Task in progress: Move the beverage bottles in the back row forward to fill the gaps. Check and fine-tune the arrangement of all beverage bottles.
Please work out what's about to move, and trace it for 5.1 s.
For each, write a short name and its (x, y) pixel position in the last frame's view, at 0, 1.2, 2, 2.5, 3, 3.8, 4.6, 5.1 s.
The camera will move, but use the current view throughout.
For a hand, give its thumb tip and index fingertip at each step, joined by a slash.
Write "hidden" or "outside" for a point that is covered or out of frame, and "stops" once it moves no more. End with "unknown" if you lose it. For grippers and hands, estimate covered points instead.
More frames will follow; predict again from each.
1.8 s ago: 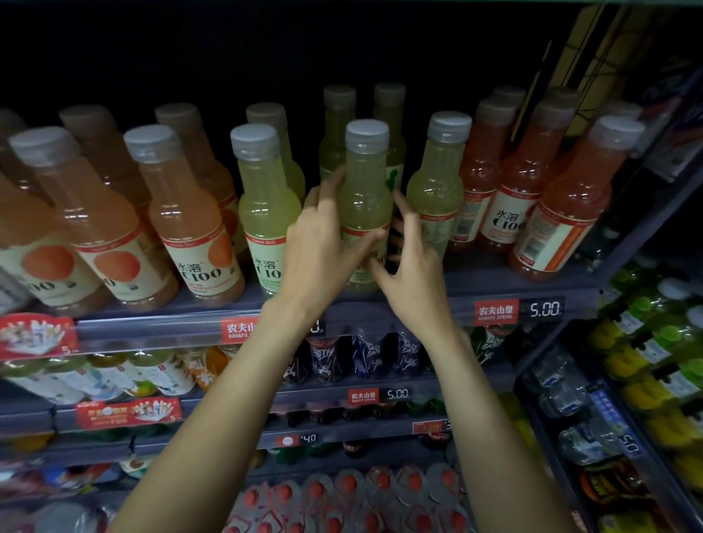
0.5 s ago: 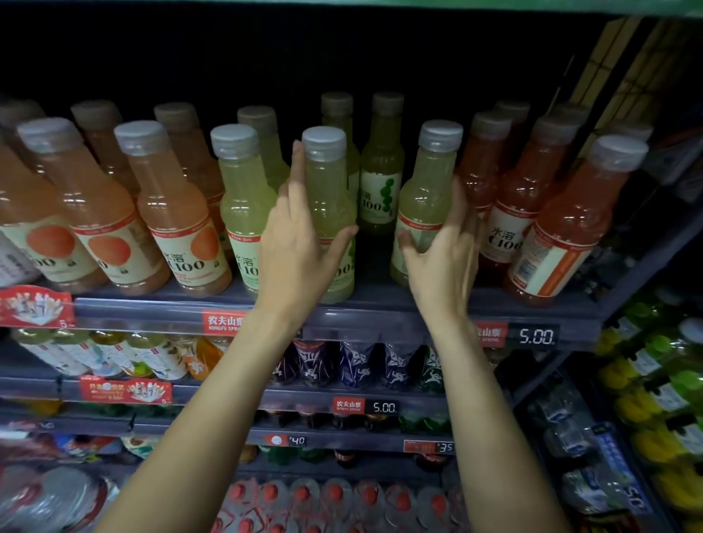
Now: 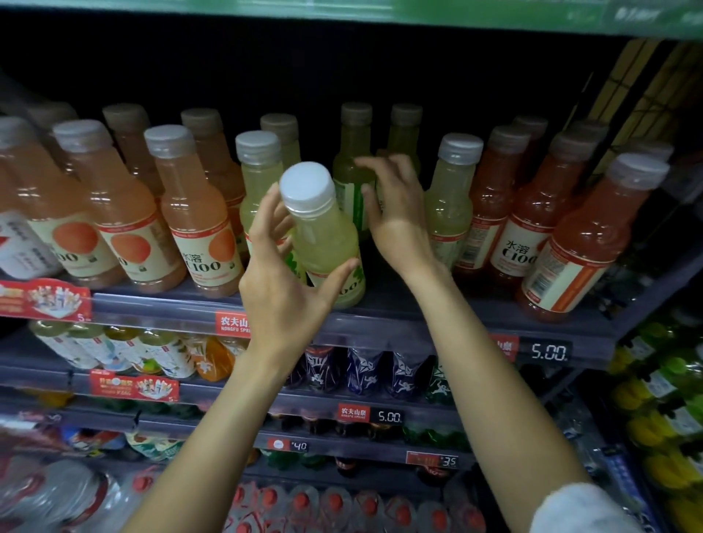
green C100 drink bottle: (326, 240) (320, 231) (346, 222) (341, 222) (340, 219) (335, 214) stops
green C100 drink bottle: (448, 207) (448, 207) (448, 207) (448, 207) (448, 207) (432, 215) (425, 232) (382, 267)
green C100 drink bottle: (353, 170) (362, 194) (355, 172) (351, 171) (344, 174) stops
left hand: (354, 255)/(273, 188) (349, 243)/(266, 179) (365, 231)/(309, 153) (359, 230)/(303, 154) (352, 227)/(315, 173) (459, 219)/(412, 167) (451, 250)/(403, 181) (399, 292)/(337, 231)
right hand: (369, 183)/(360, 157) (351, 157)/(359, 131) (356, 140)/(359, 120) (354, 142)/(355, 116) (416, 190)/(417, 158) (447, 262)/(454, 228) (425, 285)/(446, 238) (401, 189)/(422, 159)

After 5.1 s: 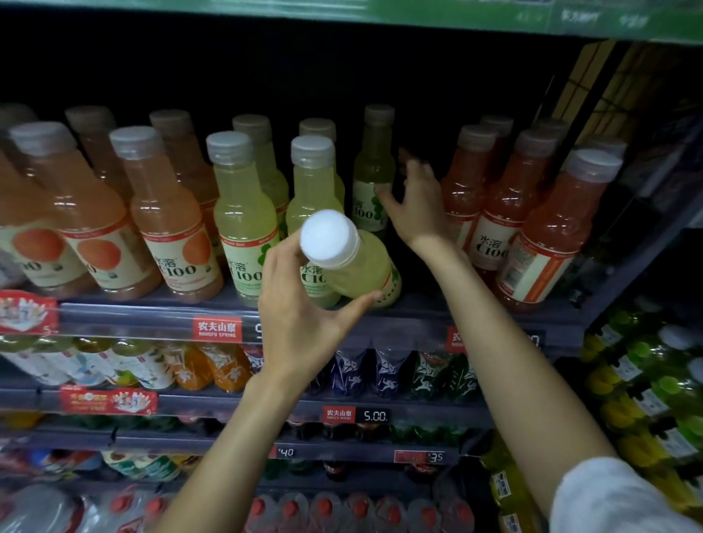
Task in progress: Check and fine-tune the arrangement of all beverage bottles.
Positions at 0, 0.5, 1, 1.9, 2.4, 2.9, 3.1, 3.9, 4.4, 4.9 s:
green C100 drink bottle: (357, 262) (339, 264) (351, 258) (387, 220) (385, 225) (379, 223) stops
green C100 drink bottle: (373, 173) (372, 179) (379, 187) (383, 183) stops
red C100 drink bottle: (555, 231) (555, 231) (555, 231) (555, 231) (555, 231) (555, 231) (555, 231) (555, 226) (598, 235) (606, 231)
left hand: (376, 287)/(313, 228) (361, 290)/(295, 238) (370, 287)/(312, 232) (405, 238)/(356, 178) (339, 231)/(325, 198) (326, 253)/(329, 227) (421, 271)/(428, 244) (578, 287)/(512, 216) (584, 273)/(564, 228) (565, 274)/(545, 216)
right hand: (378, 187)/(396, 158) (356, 191)/(396, 155) (358, 205)/(391, 166) (415, 194)/(405, 179) (409, 215)/(397, 201) (414, 236)/(422, 221) (473, 283)/(469, 264) (568, 295)/(597, 253) (560, 253)/(653, 231) (577, 253)/(652, 230)

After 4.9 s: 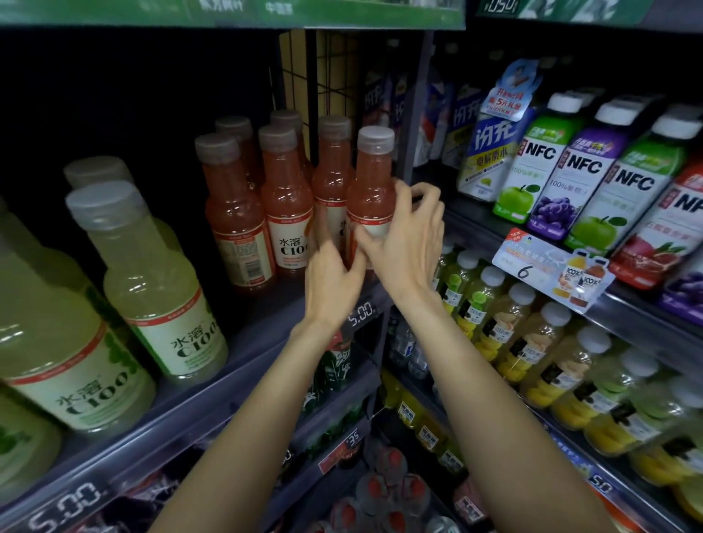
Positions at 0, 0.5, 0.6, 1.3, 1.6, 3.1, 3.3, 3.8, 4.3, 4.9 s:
red C100 drink bottle: (287, 200) (287, 200) (287, 200) (287, 200) (287, 200) (411, 231) (406, 230) (401, 225) (396, 222) (387, 225)
red C100 drink bottle: (294, 137) (294, 137) (294, 137) (294, 137) (294, 137) hidden hidden (291, 156) (291, 169) (306, 203)
red C100 drink bottle: (333, 176) (333, 175) (336, 175) (346, 171) (345, 164) stops
left hand: (361, 244)/(323, 201) (373, 242)/(328, 230) (363, 244)/(330, 229) (399, 234)/(316, 190) (389, 258)/(351, 220) (315, 177)/(300, 151) (307, 181)/(287, 123) (297, 201)/(277, 162) (308, 202)/(272, 156) (330, 233)/(271, 176)
right hand: (360, 223)/(397, 185) (357, 230)/(394, 187) (372, 227)/(406, 191) (373, 223)/(396, 180) (384, 219)/(404, 184) (384, 257)/(437, 187) (380, 255)/(433, 187) (375, 253)/(429, 182) (371, 247)/(425, 178) (361, 252)/(412, 185)

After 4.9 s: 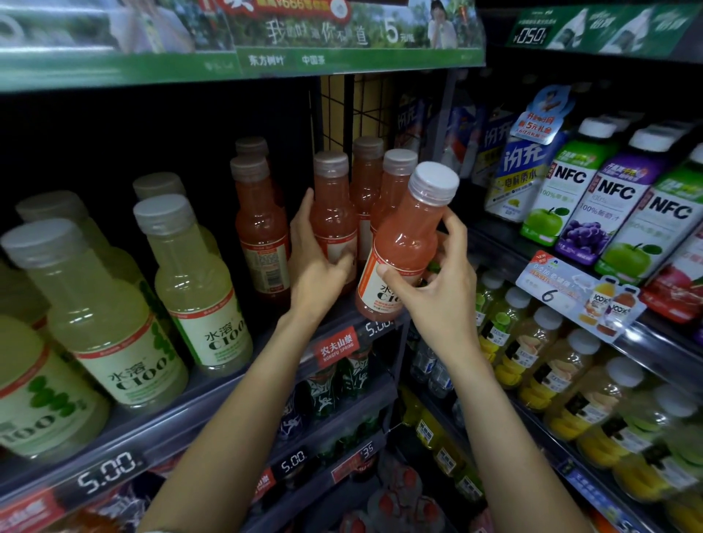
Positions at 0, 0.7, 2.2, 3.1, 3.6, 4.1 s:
red C100 drink bottle: (404, 242) (376, 232) (348, 232) stops
red C100 drink bottle: (263, 229) (263, 229) (263, 229) (259, 227) (392, 276) (394, 285)
red C100 drink bottle: (259, 159) (259, 159) (259, 159) (259, 159) (259, 159) (261, 196)
red C100 drink bottle: (333, 218) (316, 215) (312, 204) stops
left hand: (353, 246)/(303, 193) (321, 215)/(293, 188) (314, 226)/(295, 205) (218, 300)/(184, 253) (285, 235)/(263, 206) (286, 220)/(247, 190)
right hand: (379, 266)/(431, 206) (352, 256)/(403, 197) (333, 264)/(376, 221) (231, 243)/(271, 205) (355, 290)/(402, 257) (362, 301)/(401, 253)

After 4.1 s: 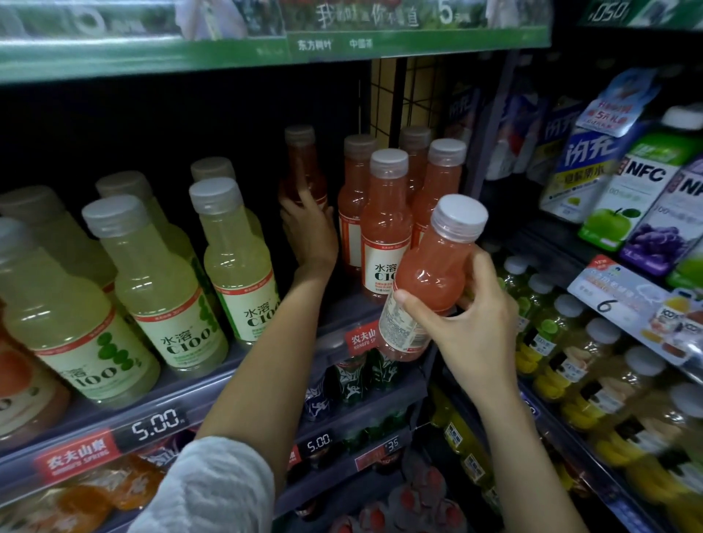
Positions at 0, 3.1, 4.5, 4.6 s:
red C100 drink bottle: (431, 278) (326, 235) (345, 233) (345, 234)
red C100 drink bottle: (304, 181) (294, 198) (317, 197) (316, 199)
left hand: (327, 207)/(292, 177) (291, 232)/(279, 205) (314, 218)/(298, 199) (312, 217)/(296, 198)
right hand: (396, 291)/(440, 246) (385, 224)/(390, 213) (470, 212)/(479, 191) (469, 215)/(478, 193)

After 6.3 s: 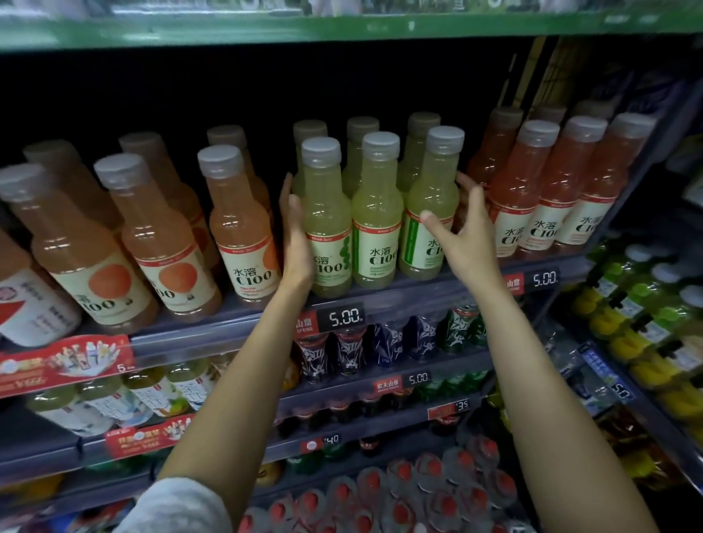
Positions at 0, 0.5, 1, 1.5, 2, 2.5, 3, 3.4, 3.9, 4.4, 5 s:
green C100 drink bottle: (377, 212) (389, 208) (392, 206) (398, 209) (398, 209) (398, 209) (398, 209) (398, 209) (398, 209) (398, 209) hidden
green C100 drink bottle: (432, 203) (437, 202) (441, 201) (447, 203) (447, 203) (447, 203) (447, 203) (447, 203) (447, 203) hidden hidden
green C100 drink bottle: (327, 218) (339, 214) (341, 215) (348, 216) stops
green C100 drink bottle: (358, 165) (371, 160) (373, 159) (375, 135) (375, 135) (375, 135) (375, 135) (375, 135) (375, 135) hidden hidden
green C100 drink bottle: (416, 157) (421, 153) (422, 153) (424, 131) (424, 131) (424, 131) (424, 131) (424, 131) (424, 131) hidden hidden
green C100 drink bottle: (308, 167) (321, 161) (321, 164) (323, 175) stops
orange C100 drink bottle: (160, 242) (160, 242) (160, 242) (160, 242) (160, 242) (160, 242) (172, 239) (192, 234) stops
orange C100 drink bottle: (79, 253) (79, 253) (79, 253) (79, 253) (79, 253) (112, 246) (136, 246) (151, 243) (134, 243) stops
orange C100 drink bottle: (247, 181) (247, 181) (247, 181) (247, 181) (247, 181) (241, 185) (235, 186) (230, 178) (226, 162) stops
orange C100 drink bottle: (170, 187) (170, 187) (170, 187) (170, 187) (170, 187) (170, 187) (149, 174) (164, 171) (165, 164) stops
orange C100 drink bottle: (79, 192) (79, 192) (79, 192) (79, 192) (79, 192) (50, 156) (91, 155) (109, 152) (113, 184) stops
peach drink bottle with white label: (24, 291) (24, 291) (24, 291) (24, 291) (24, 291) (24, 291) (24, 291) (24, 291) (24, 291) (24, 291) (20, 264)
left hand: (300, 190)/(290, 173) (319, 186)/(310, 171) (317, 186)/(305, 173) (272, 268)/(278, 247) (9, 226)/(10, 202) (8, 189)/(92, 194) (82, 209)/(122, 211) (97, 209)/(139, 203) (84, 237)/(81, 209) outside outside
right hand: (421, 211)/(451, 174) (428, 209)/(456, 174) (433, 214)/(469, 175) (392, 251)/(377, 235) (256, 245)/(260, 221) (231, 228)/(260, 198) (231, 229)/(260, 196) (236, 226)/(264, 189) (252, 240)/(268, 202) outside outside

